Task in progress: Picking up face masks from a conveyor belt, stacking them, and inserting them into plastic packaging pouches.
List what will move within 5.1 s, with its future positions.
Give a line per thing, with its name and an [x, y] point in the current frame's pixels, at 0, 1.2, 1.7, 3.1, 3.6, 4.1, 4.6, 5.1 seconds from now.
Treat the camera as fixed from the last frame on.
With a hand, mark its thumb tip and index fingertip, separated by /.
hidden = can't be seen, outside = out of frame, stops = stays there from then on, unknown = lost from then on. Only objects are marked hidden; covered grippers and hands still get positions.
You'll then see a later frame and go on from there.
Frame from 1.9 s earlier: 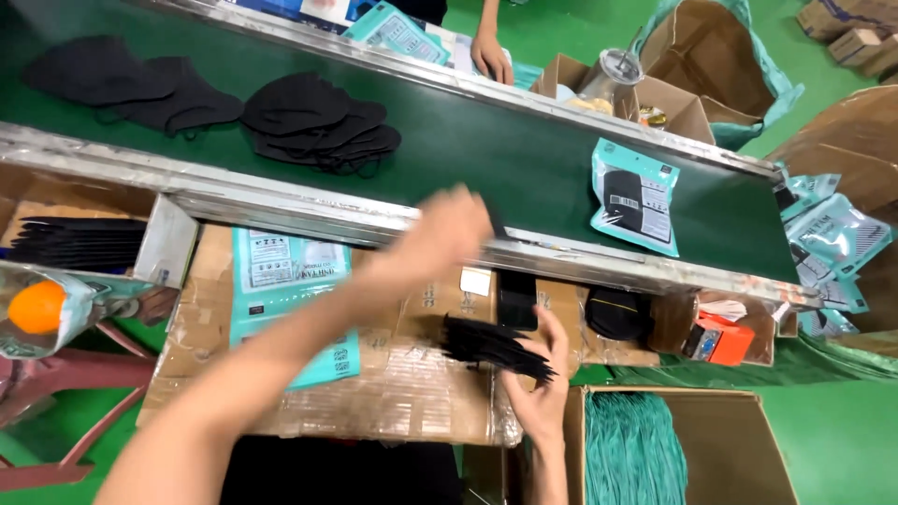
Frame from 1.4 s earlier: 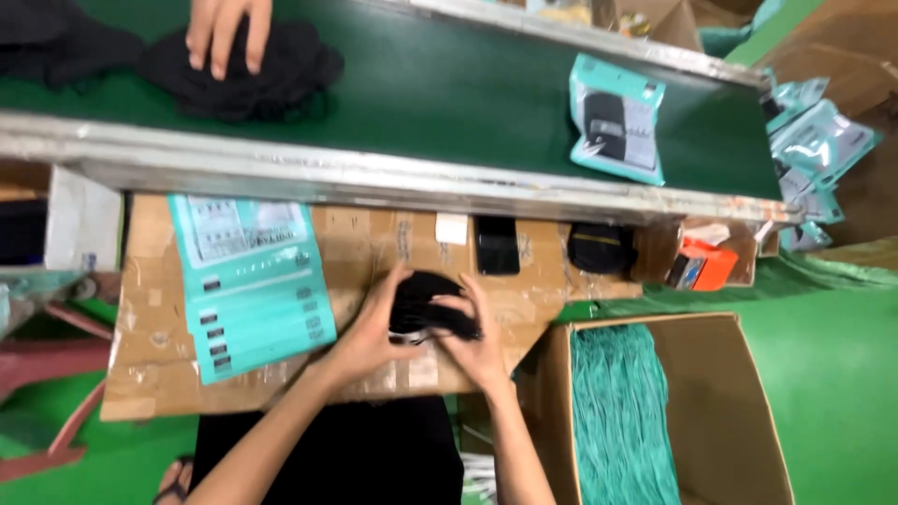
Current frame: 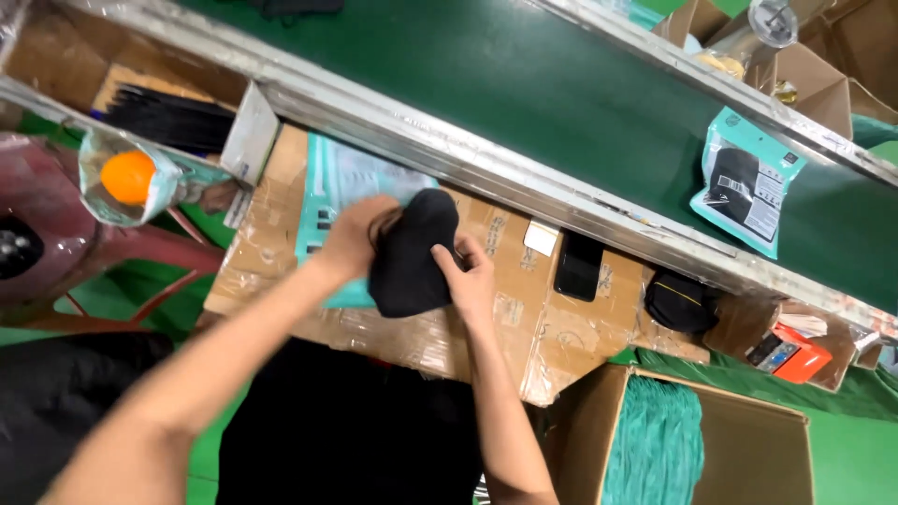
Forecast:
stack of black face masks: [414, 255] [469, 254] [490, 335] [667, 298] hidden hidden hidden hidden
teal plastic pouch: [368, 203] [438, 233] [481, 322] [657, 307] hidden hidden hidden hidden
teal plastic pouch: hidden hidden hidden [332, 208] [353, 199] [351, 199] [358, 214] [369, 225]
stack of teal plastic pouches: [334, 245] [334, 245] [334, 245] [334, 245] [350, 235] [349, 233] [355, 234] [364, 243]
left hand: [387, 231]/[394, 217] [446, 295]/[443, 281] [472, 340]/[486, 308] [329, 252]/[322, 229] [303, 196]/[299, 179] [291, 219]/[277, 201] [307, 246]/[289, 201] [317, 84]/[323, 59]
right hand: [443, 250]/[451, 233] [470, 309]/[470, 305] [476, 336]/[495, 320] [663, 345]/[641, 317] [402, 234]/[415, 209] [389, 261]/[410, 226] [403, 258]/[435, 230] [462, 243]/[465, 225]

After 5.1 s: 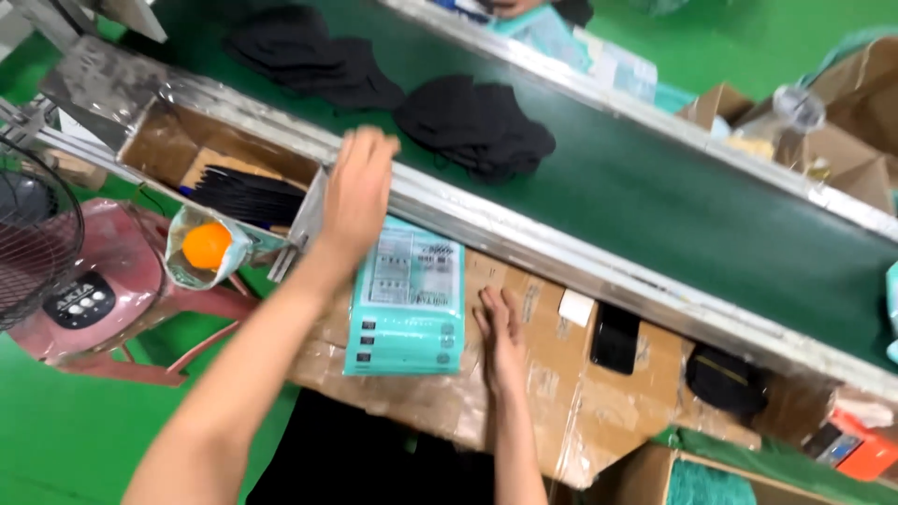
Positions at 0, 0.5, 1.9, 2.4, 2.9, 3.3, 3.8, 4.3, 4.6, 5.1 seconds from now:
stack of black face masks: [474, 126] [475, 118] [514, 353] [568, 391] [563, 380] [570, 357] [458, 352] [482, 357] [469, 322] [520, 371]
teal plastic pouch: [411, 285] [411, 285] [411, 285] [411, 285] [411, 285] [419, 291] [424, 281] [475, 290] [410, 261] [504, 344]
left hand: [383, 166]/[390, 146] [495, 164]/[502, 129] [475, 363]/[488, 338] [553, 422]/[549, 325] [548, 394]/[545, 328] [428, 328]/[431, 319] [430, 325]/[438, 308] [448, 348]/[433, 309] [454, 337]/[448, 322] [516, 399]/[523, 357]
right hand: [501, 306]/[503, 288] [503, 307]/[498, 289] [564, 378]/[597, 320] [559, 408]/[634, 364] [571, 403]/[594, 369] [588, 370]/[604, 349] [480, 337]/[485, 327] [506, 347]/[520, 331] [493, 366]/[499, 356] [539, 378]/[556, 359]

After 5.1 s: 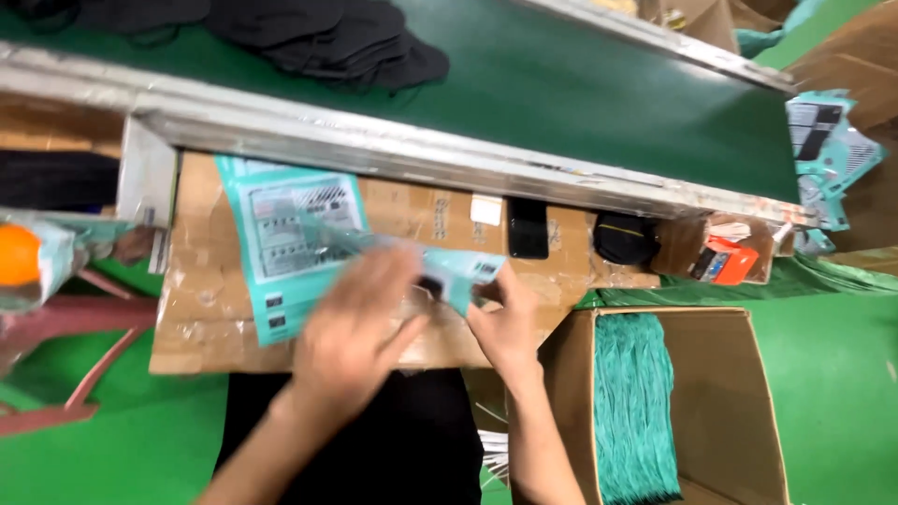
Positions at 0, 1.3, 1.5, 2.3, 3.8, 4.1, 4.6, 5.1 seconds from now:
stack of black face masks: [425, 290] [403, 330] [407, 336] hidden [578, 35] stops
teal plastic pouch: [407, 269] [415, 308] [416, 314] [388, 317] [584, 69] stops
stack of black face masks: [330, 39] [330, 39] [330, 39] [330, 39] [497, 62] [512, 243] [477, 299] [488, 287]
left hand: [423, 319]/[418, 276] [384, 303]/[387, 294] [378, 313]/[380, 307] [394, 308]/[390, 306] [497, 101]/[492, 47] [467, 249]/[469, 202] [454, 319]/[438, 249] [446, 316]/[435, 265]
right hand: [451, 291]/[463, 268] [455, 298]/[459, 296] [451, 303]/[455, 300] [410, 317]/[412, 304] [512, 96]/[553, 59] [531, 254]/[584, 210] [468, 319]/[520, 245] [501, 299]/[517, 268]

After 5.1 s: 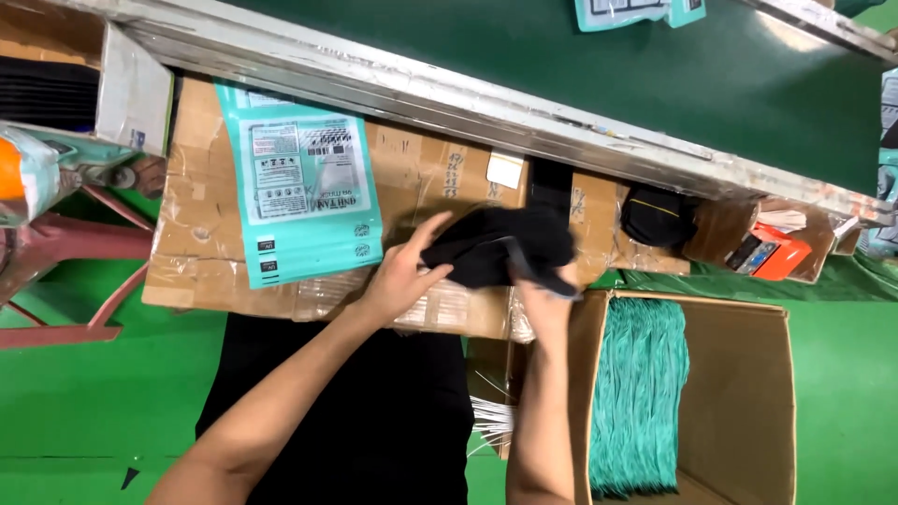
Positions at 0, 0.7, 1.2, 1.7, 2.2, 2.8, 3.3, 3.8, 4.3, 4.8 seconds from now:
stack of black face masks: [498, 250] [494, 260] [496, 268] [491, 256] [480, 241] [361, 265] [388, 235] [432, 183] [387, 279] [403, 308]
teal plastic pouch: [306, 185] [306, 185] [306, 185] [306, 185] [303, 199] [283, 198] [341, 176] [403, 187] [398, 267] [412, 291]
left hand: [451, 277]/[445, 220] [466, 303]/[450, 210] [479, 292]/[467, 205] [474, 269]/[459, 198] [318, 242]/[325, 228] [320, 225]/[321, 218] [371, 241]/[369, 222] [416, 277]/[420, 256] [405, 269]/[404, 249] [385, 263]/[383, 254]
right hand: [512, 265]/[534, 234] [499, 286]/[553, 228] [472, 289]/[538, 218] [491, 294]/[498, 265] [505, 252]/[521, 234] [387, 243]/[402, 237] [419, 222]/[448, 191] [435, 246]/[428, 233] [474, 260]/[485, 235] [474, 256]/[475, 255]

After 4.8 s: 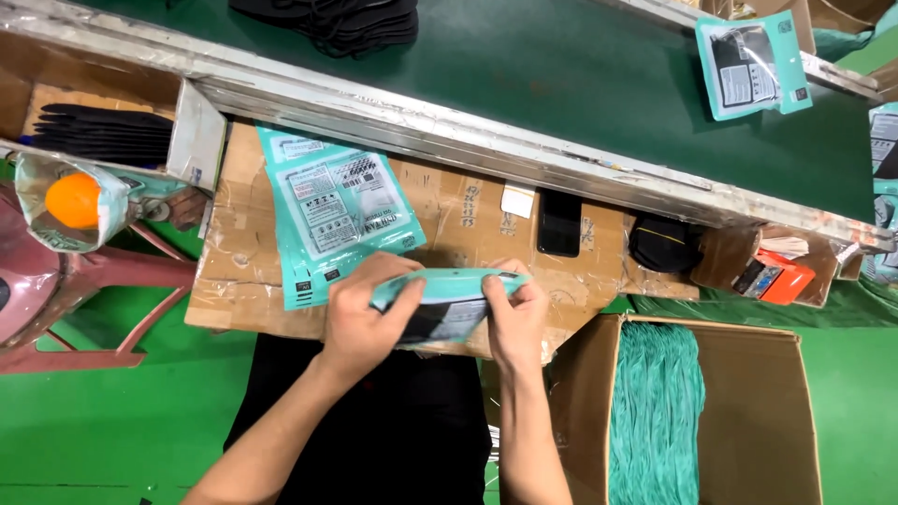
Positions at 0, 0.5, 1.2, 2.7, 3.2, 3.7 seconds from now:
stack of black face masks: [438, 317] [419, 294] hidden [490, 49] stops
teal plastic pouch: [446, 302] [438, 282] hidden [488, 88] stops
stack of black face masks: [331, 21] [331, 21] [541, 227] [486, 268] [393, 290] [433, 284]
teal plastic pouch: [348, 210] [348, 210] [348, 210] [347, 217] [327, 228] [405, 221]
left hand: [415, 280]/[414, 272] [427, 237]/[423, 224] [491, 221]/[510, 202] [369, 260]/[370, 249] [358, 255]/[361, 241] [72, 222]/[71, 211]
right hand: [493, 276]/[494, 275] [463, 296]/[465, 275] [533, 244]/[556, 211] [511, 264]/[508, 251] [413, 270]/[425, 261] [464, 264]/[464, 244]

